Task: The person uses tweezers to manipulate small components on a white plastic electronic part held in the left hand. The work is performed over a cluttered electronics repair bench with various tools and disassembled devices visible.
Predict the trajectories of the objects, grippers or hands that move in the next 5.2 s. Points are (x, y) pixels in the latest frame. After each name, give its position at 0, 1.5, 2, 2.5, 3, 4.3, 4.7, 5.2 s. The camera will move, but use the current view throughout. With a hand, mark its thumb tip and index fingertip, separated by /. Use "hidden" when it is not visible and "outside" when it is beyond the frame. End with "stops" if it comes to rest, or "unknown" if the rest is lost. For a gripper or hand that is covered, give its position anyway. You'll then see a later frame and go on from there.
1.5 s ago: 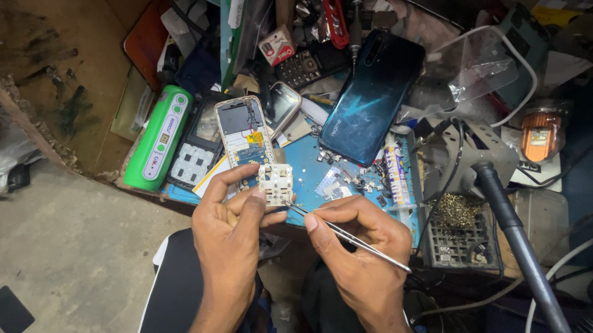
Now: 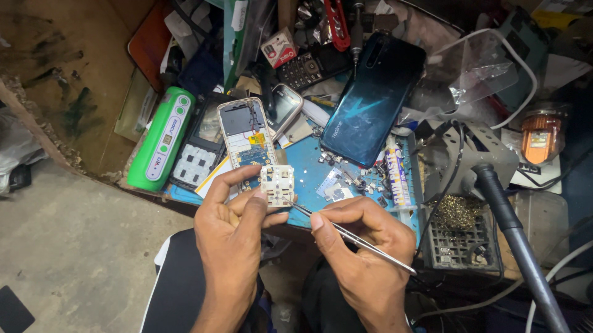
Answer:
metal tweezers: (353, 239) (353, 241) (348, 239) (354, 239) (366, 233) (352, 220) stops
right hand: (317, 219)/(321, 219) (314, 222)/(320, 218) (312, 222)/(318, 218) (316, 220)/(323, 217) (332, 209)/(343, 202) (324, 202)/(330, 199) stops

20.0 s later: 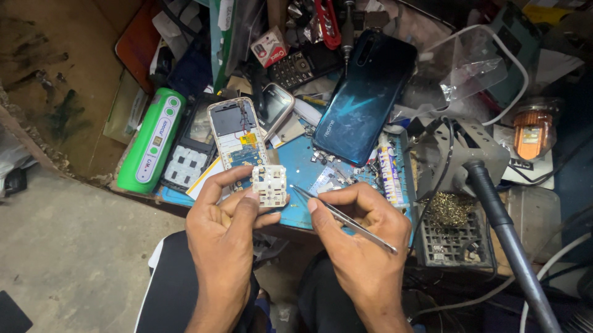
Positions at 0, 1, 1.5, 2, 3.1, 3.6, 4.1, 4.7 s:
white plastic phone keypad: (270, 186) (270, 185) (270, 185) (270, 185) (269, 185) (270, 186) (278, 193) (282, 195)
metal tweezers: (345, 219) (345, 220) (342, 220) (340, 221) (355, 231) (353, 228) (359, 226) (360, 222)
left hand: (254, 192)/(252, 170) (254, 192)/(252, 170) (254, 192)/(252, 170) (254, 192)/(251, 169) (254, 193)/(252, 170) (255, 192)/(254, 174) (258, 193)/(264, 177) (261, 191)/(271, 178)
right hand: (315, 204)/(322, 203) (315, 204)/(320, 203) (312, 205)/(319, 205) (311, 206)/(318, 205) (314, 215)/(320, 214) (313, 216)/(319, 215) (320, 215)/(326, 214) (319, 217)/(324, 210)

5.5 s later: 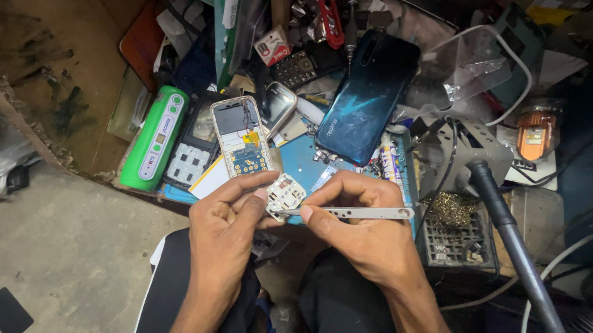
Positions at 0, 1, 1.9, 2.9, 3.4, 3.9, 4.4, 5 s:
metal tweezers: (345, 213) (344, 209) (355, 218) (365, 225) (356, 231) (349, 236) stops
left hand: (263, 192)/(275, 175) (263, 210)/(275, 175) (264, 215)/(274, 176) (269, 200)/(275, 173) (263, 197)/(267, 174) stops
right hand: (307, 212)/(310, 211) (306, 206)/(310, 210) (321, 209)/(321, 213) (337, 197)/(334, 187) (320, 213)/(324, 208) (314, 223)/(319, 218) stops

